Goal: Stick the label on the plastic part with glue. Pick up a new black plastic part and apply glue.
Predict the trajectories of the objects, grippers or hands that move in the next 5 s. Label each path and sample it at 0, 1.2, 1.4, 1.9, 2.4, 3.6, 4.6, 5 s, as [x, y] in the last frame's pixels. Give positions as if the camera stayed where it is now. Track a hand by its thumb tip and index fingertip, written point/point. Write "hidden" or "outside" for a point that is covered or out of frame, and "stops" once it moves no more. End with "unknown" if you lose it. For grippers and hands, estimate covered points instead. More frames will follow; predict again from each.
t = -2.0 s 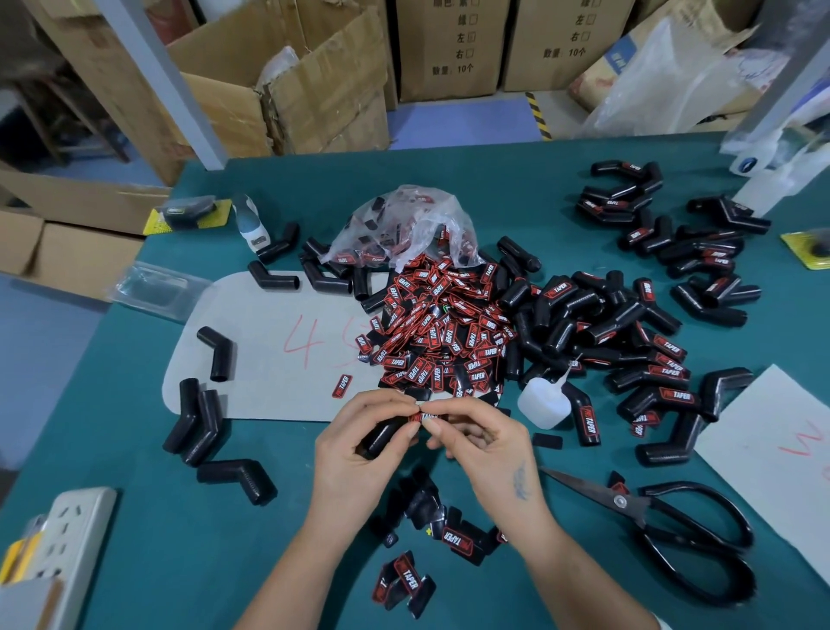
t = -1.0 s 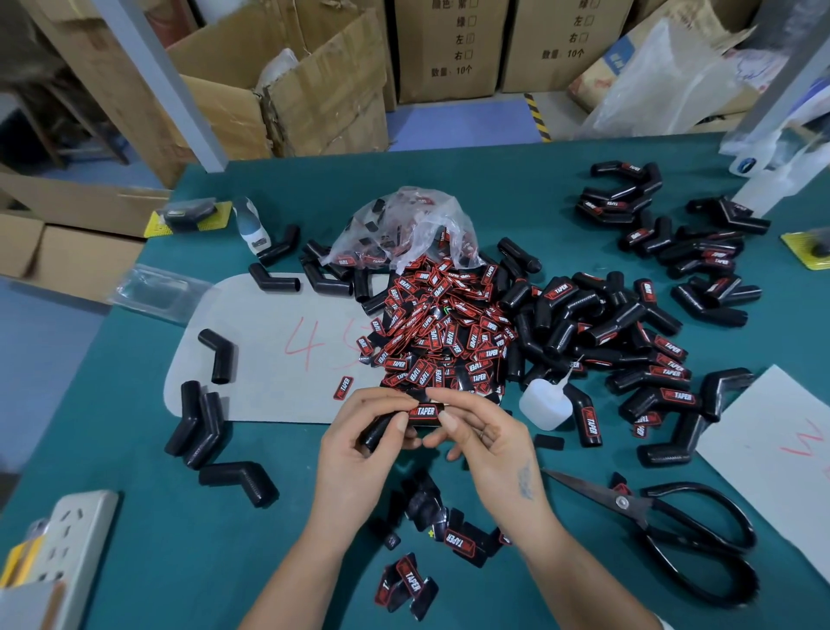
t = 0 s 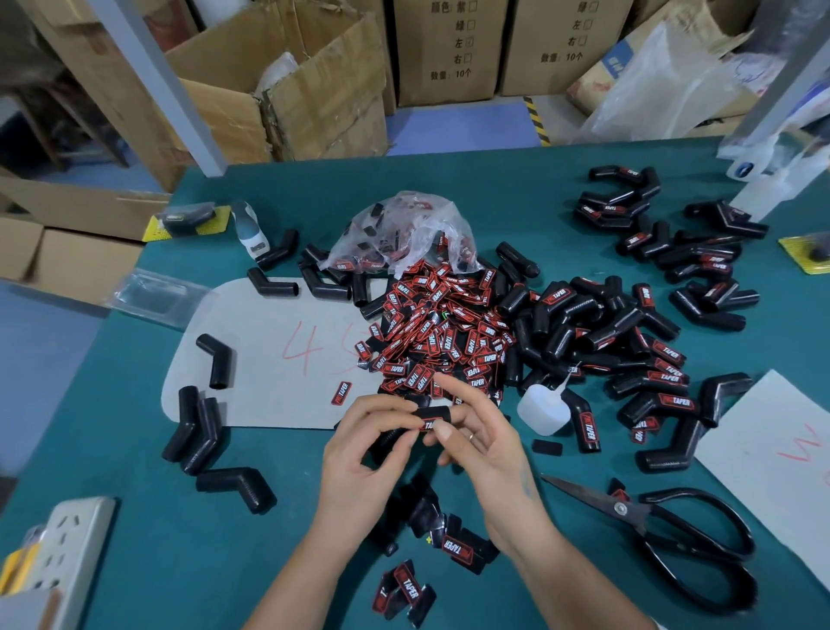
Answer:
black angled plastic part: [401, 427] [387, 399] [460, 336] hidden hidden hidden hidden hidden
red and black TAPER label: [429, 425] [407, 392] [485, 331] hidden hidden hidden hidden hidden
black angled plastic part: [219, 356] [219, 356] [219, 356] [219, 356] [292, 391] [285, 466] stops
black angled plastic part: [281, 251] [281, 251] [281, 251] [281, 251] [281, 251] [281, 251] [309, 313] [260, 352]
black angled plastic part: [320, 288] [320, 288] [320, 288] [320, 288] [320, 288] [327, 329] [342, 363] [342, 363]
left hand: [411, 425]/[421, 416] [387, 406]/[405, 375] [461, 341]/[473, 309] [287, 353]/[279, 329] [314, 398]/[312, 374] [337, 332]/[329, 298] [305, 330]/[301, 311] [426, 431]/[420, 406]
right hand: [436, 425]/[438, 378] [448, 411]/[455, 380] [443, 421]/[440, 399] [437, 423]/[424, 412] [430, 430]/[413, 423] [435, 427]/[419, 417] [503, 418]/[502, 401] [543, 413]/[561, 384]

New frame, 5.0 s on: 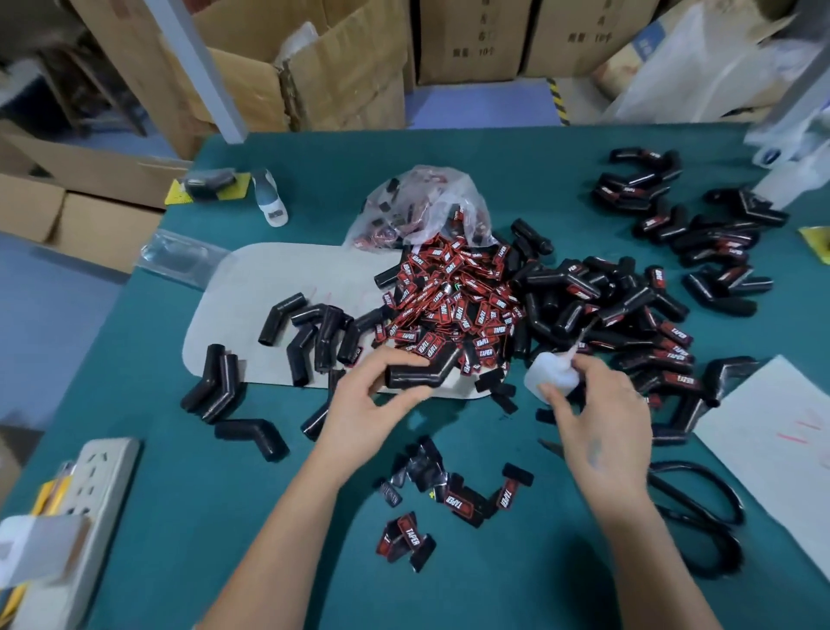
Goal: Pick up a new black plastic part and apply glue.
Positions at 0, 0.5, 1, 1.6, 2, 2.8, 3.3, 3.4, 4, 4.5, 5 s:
white squeeze glue bottle: [552, 377] [521, 364] [547, 352] [550, 367] [528, 405] [524, 399] stops
black angled plastic part: [431, 373] [409, 382] [383, 363] [390, 351] [379, 350] stops
left hand: [435, 392]/[430, 367] [404, 365]/[418, 343] [396, 366]/[402, 334] [385, 360]/[394, 323] [369, 357]/[389, 329] [374, 358]/[390, 328] stops
right hand: [549, 384]/[569, 357] [518, 357]/[517, 325] [543, 357]/[542, 333] [529, 377]/[553, 349] [509, 406]/[523, 380] [506, 406]/[520, 376] [514, 401]/[524, 380] stops

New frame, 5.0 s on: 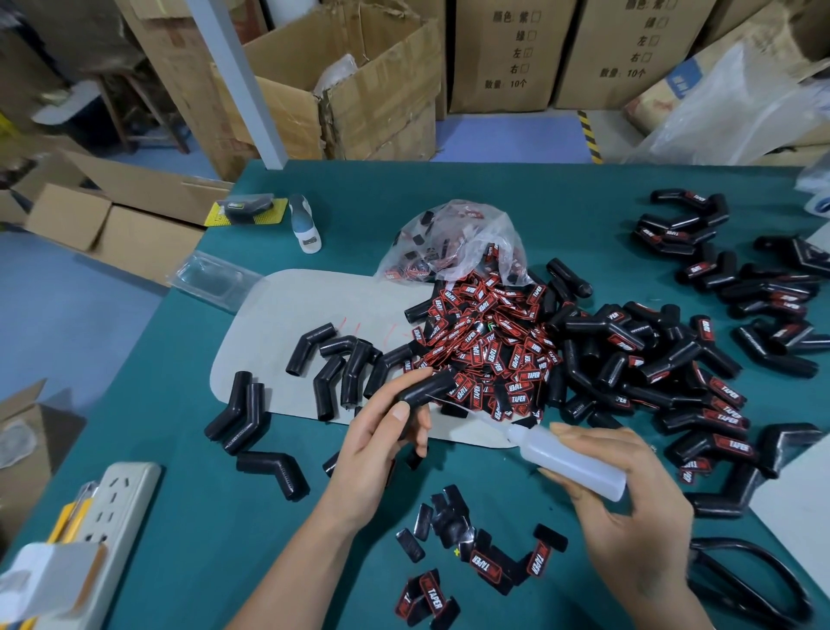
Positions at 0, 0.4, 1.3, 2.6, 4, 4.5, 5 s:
white squeeze glue bottle: [571, 462] [570, 462] [569, 462] [565, 463] [574, 458] [584, 454] [587, 451]
right hand: [554, 465]/[569, 444] [554, 465]/[571, 438] [553, 464]/[566, 440] [548, 465]/[560, 444] [559, 462]/[575, 439] [567, 458]/[586, 441] [566, 455]/[586, 433]

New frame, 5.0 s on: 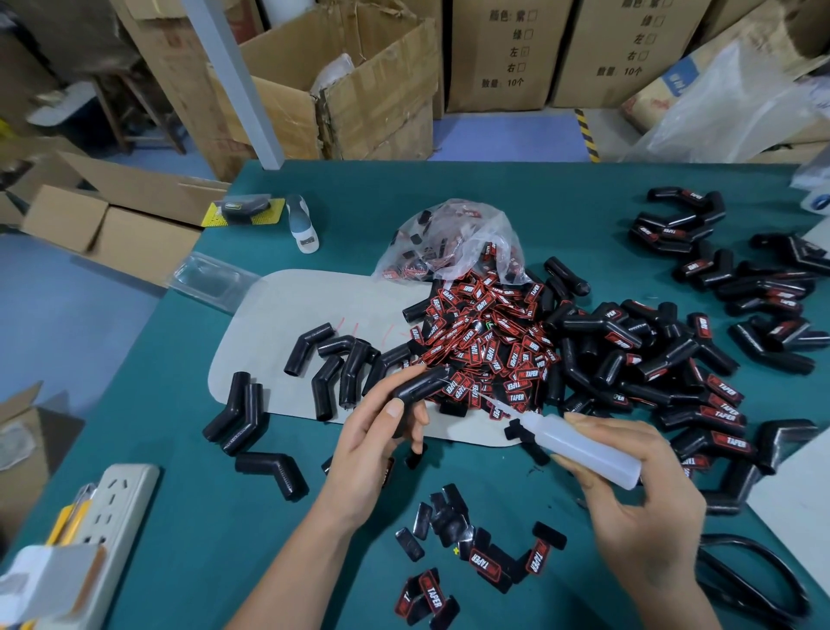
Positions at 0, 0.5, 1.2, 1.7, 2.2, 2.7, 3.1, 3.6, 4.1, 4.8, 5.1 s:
white squeeze glue bottle: [585, 449] [584, 451] [578, 454] [574, 454] [570, 457] [569, 458] [570, 458] [566, 459] stops
right hand: [564, 453]/[584, 432] [565, 455]/[581, 435] [560, 457]/[579, 426] [559, 456]/[570, 441] [551, 456]/[566, 444] [552, 460]/[566, 437] [554, 464]/[566, 440] stops

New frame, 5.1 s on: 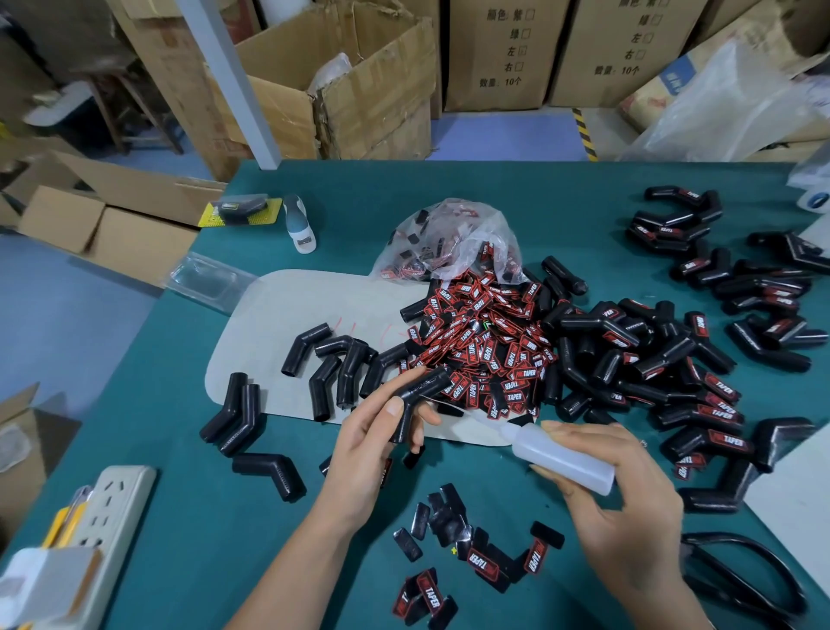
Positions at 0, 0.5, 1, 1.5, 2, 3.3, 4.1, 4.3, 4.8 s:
white squeeze glue bottle: [560, 459] [560, 458] [562, 458] [570, 453] [605, 437] [574, 464] stops
black angled plastic part: [409, 394] [409, 393] [409, 394] [410, 393] [424, 406] [434, 382] stops
left hand: [399, 396]/[419, 368] [398, 397]/[419, 368] [398, 397]/[419, 368] [398, 396]/[419, 367] [435, 414]/[413, 353] [414, 411]/[426, 394] [413, 409]/[429, 402] [413, 409]/[424, 418] [410, 411]/[427, 397]
right hand: [547, 461]/[557, 438] [549, 462]/[557, 440] [551, 460]/[557, 439] [551, 452]/[569, 428] [577, 449]/[613, 419] [560, 459]/[574, 437] stops

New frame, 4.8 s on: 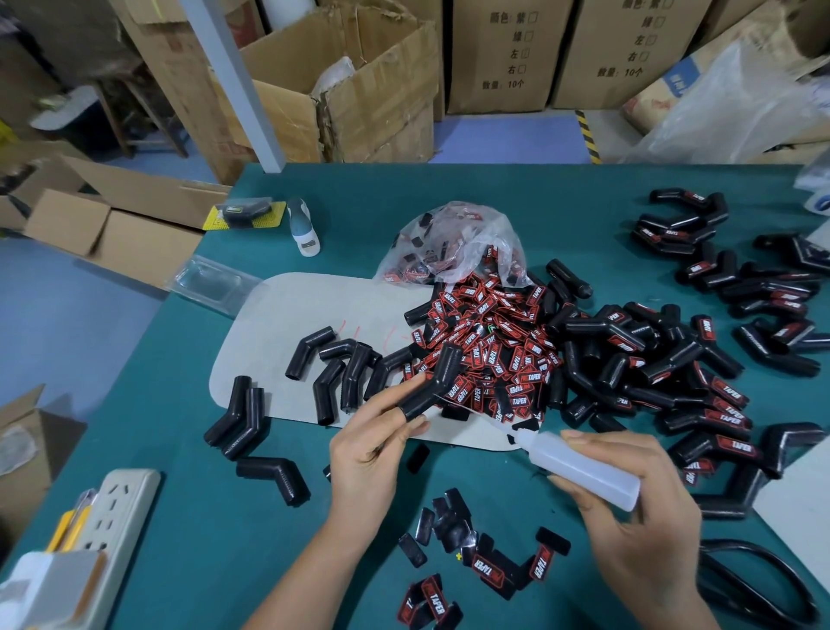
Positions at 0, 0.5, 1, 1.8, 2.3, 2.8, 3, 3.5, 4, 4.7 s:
white squeeze glue bottle: [581, 469] [577, 473] [575, 475] [578, 473] [571, 478] [571, 479] [568, 480] [566, 479] [570, 478] [573, 476]
right hand: [567, 466]/[582, 442] [567, 470]/[581, 446] [564, 472]/[571, 458] [565, 471]/[573, 460] [557, 477]/[565, 454] [555, 477]/[566, 446] [552, 477]/[564, 448] [552, 476]/[563, 447] [555, 477]/[565, 446] [560, 471]/[570, 442]

